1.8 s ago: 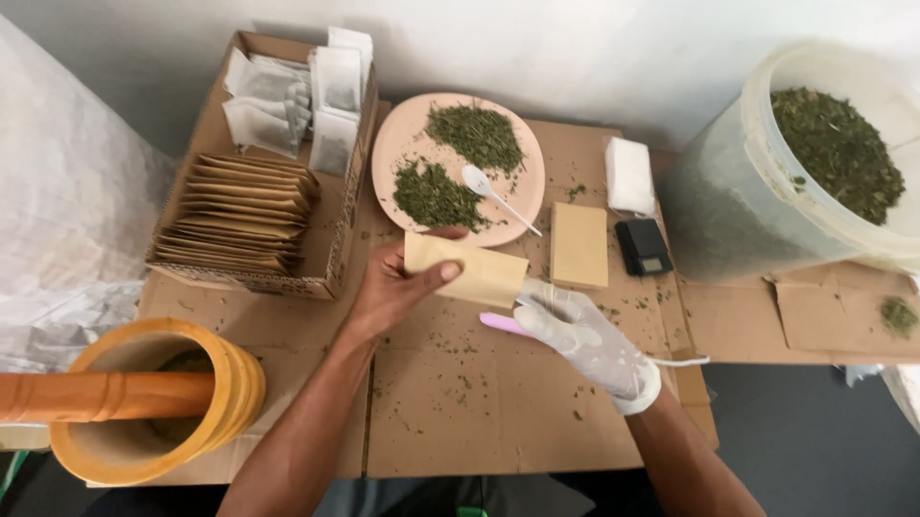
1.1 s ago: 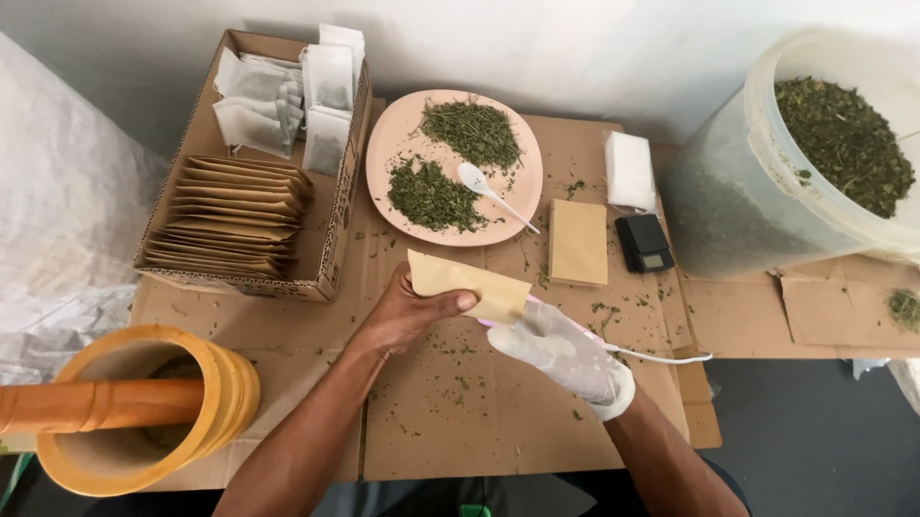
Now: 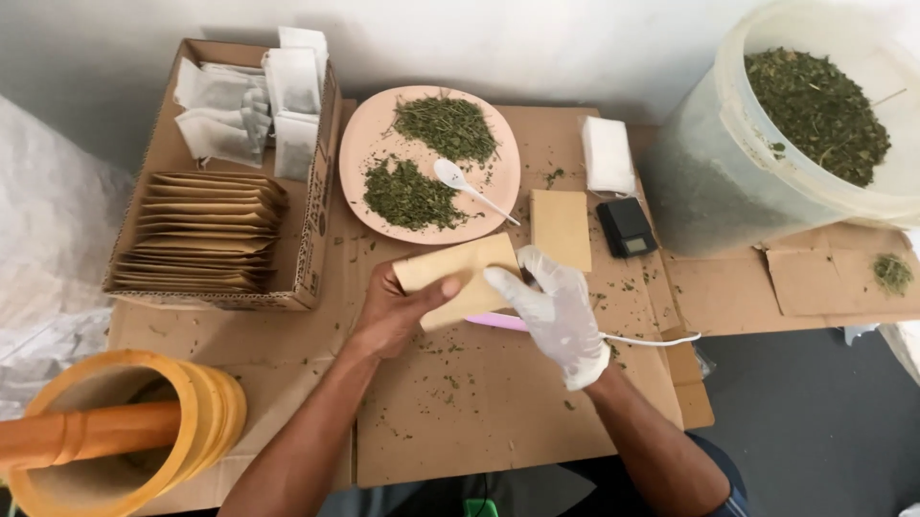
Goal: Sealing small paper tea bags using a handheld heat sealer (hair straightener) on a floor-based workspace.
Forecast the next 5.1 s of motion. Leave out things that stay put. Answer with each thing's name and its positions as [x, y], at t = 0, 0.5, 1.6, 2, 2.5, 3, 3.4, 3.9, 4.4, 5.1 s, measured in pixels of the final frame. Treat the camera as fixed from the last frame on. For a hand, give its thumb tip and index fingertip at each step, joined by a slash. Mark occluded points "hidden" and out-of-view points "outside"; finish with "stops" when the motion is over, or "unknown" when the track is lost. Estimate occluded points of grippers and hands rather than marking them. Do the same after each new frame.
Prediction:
brown paper sachet: [460, 280] [470, 303] [468, 326] [466, 332] [454, 316] [458, 333] [467, 310] [462, 262] [460, 255] [465, 262]
pink mini hair straightener: [512, 319] [512, 319] [512, 319] [512, 319] [512, 319] [512, 319] [512, 319] [512, 319] [586, 262] [555, 273]
left hand: [461, 292]/[458, 268] [460, 299]/[462, 297] [454, 288]/[460, 279] [451, 283]/[457, 286] [446, 277]/[450, 274] [461, 290]/[461, 297] [450, 293]/[463, 283] [442, 280]/[448, 264] [436, 275]/[441, 260] [445, 279]/[453, 265]
right hand: [489, 282]/[504, 282] [481, 297]/[490, 284] [485, 294]/[481, 279] [484, 298]/[481, 296] [502, 291]/[491, 255] [476, 306]/[474, 296] [487, 292]/[487, 284] [525, 311]/[546, 264] [571, 288]/[585, 255] [522, 305]/[534, 245]

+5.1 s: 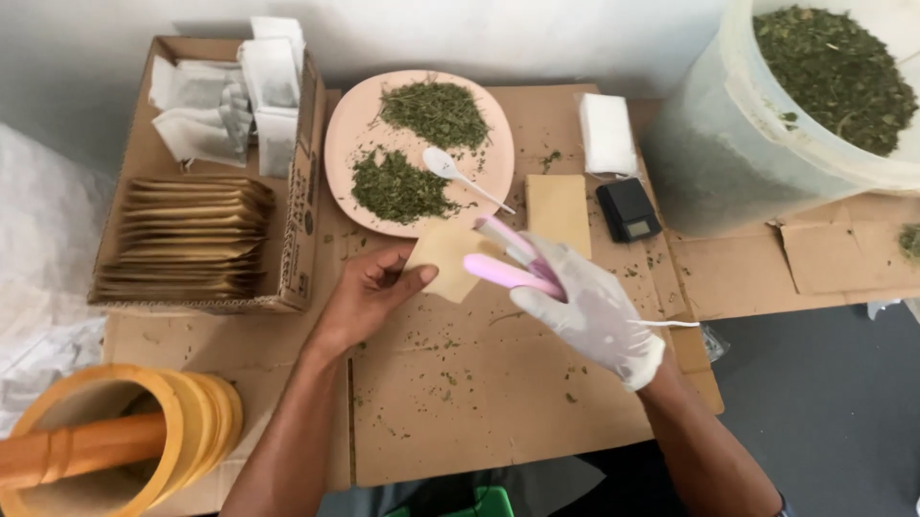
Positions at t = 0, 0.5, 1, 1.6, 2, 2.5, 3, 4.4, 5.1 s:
brown paper sachet: [450, 258] [462, 274] [467, 273] [466, 275] [466, 272] [467, 266] [468, 268] [464, 270] [461, 265]
pink mini hair straightener: [526, 271] [516, 264] [517, 257] [519, 256] [509, 251] [495, 260] [496, 266] [502, 252] [499, 248]
left hand: [429, 277]/[438, 262] [440, 290]/[449, 275] [442, 287]/[452, 279] [429, 271]/[453, 258] [427, 274]/[451, 254] [420, 269]/[440, 249] stops
right hand: [510, 301]/[521, 237] [501, 288]/[506, 245] [504, 280]/[509, 247] [505, 272]/[513, 242] [505, 268]/[514, 238] [515, 260]/[508, 255] [517, 257]/[511, 284] [502, 256]/[507, 236] [500, 259]/[509, 229]

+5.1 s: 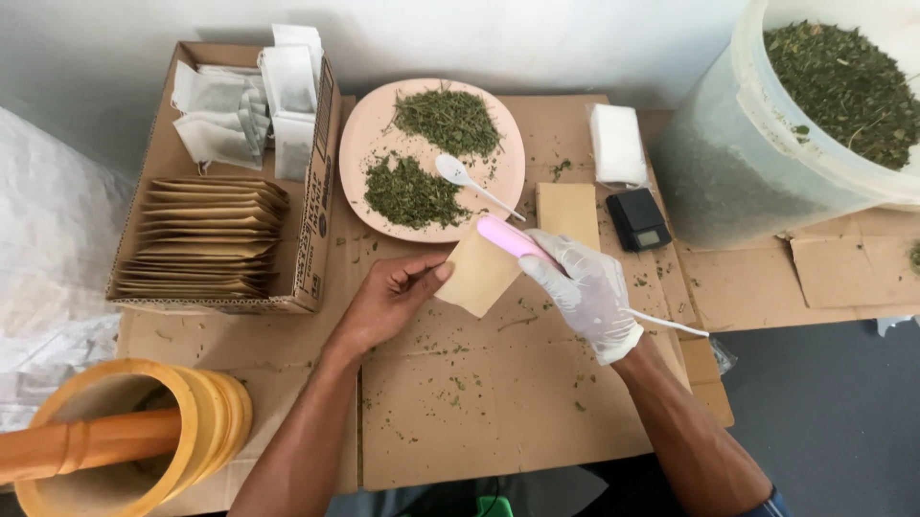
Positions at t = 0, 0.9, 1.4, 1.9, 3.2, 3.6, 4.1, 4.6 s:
pink mini hair straightener: [526, 250] [529, 258] [527, 260] [527, 258] [526, 267] [525, 268] [522, 269] [522, 258]
right hand: [518, 263]/[527, 234] [532, 257]/[521, 257] [534, 259]/[518, 260] [529, 257]/[518, 260] [529, 261]/[531, 292] [530, 258]/[537, 294] [529, 258]/[534, 293] [527, 258]/[529, 281]

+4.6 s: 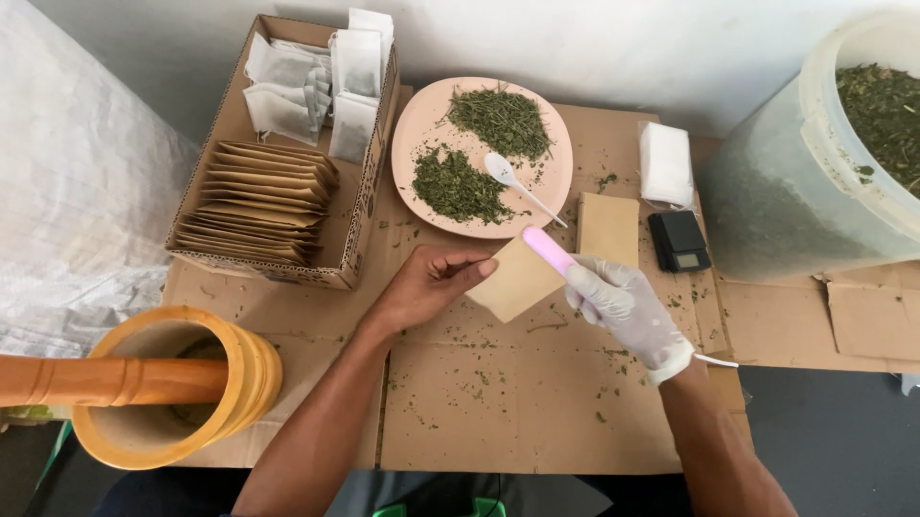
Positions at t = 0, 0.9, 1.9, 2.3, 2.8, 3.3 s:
brown paper sachet: [516, 279] [501, 284] [470, 239] [464, 232] [476, 237] [480, 239]
pink mini hair straightener: [563, 263] [548, 275] [589, 287] [553, 304] stops
left hand: [484, 271]/[501, 259] [482, 270]/[498, 255] [429, 223]/[438, 214] [421, 219]/[430, 210] [436, 222]/[446, 215] [442, 221]/[452, 212]
right hand: [568, 264]/[566, 287] [543, 289]/[553, 258] [573, 310]/[581, 269] [539, 330]/[549, 279] [531, 266]/[530, 246] [517, 253]/[520, 250]

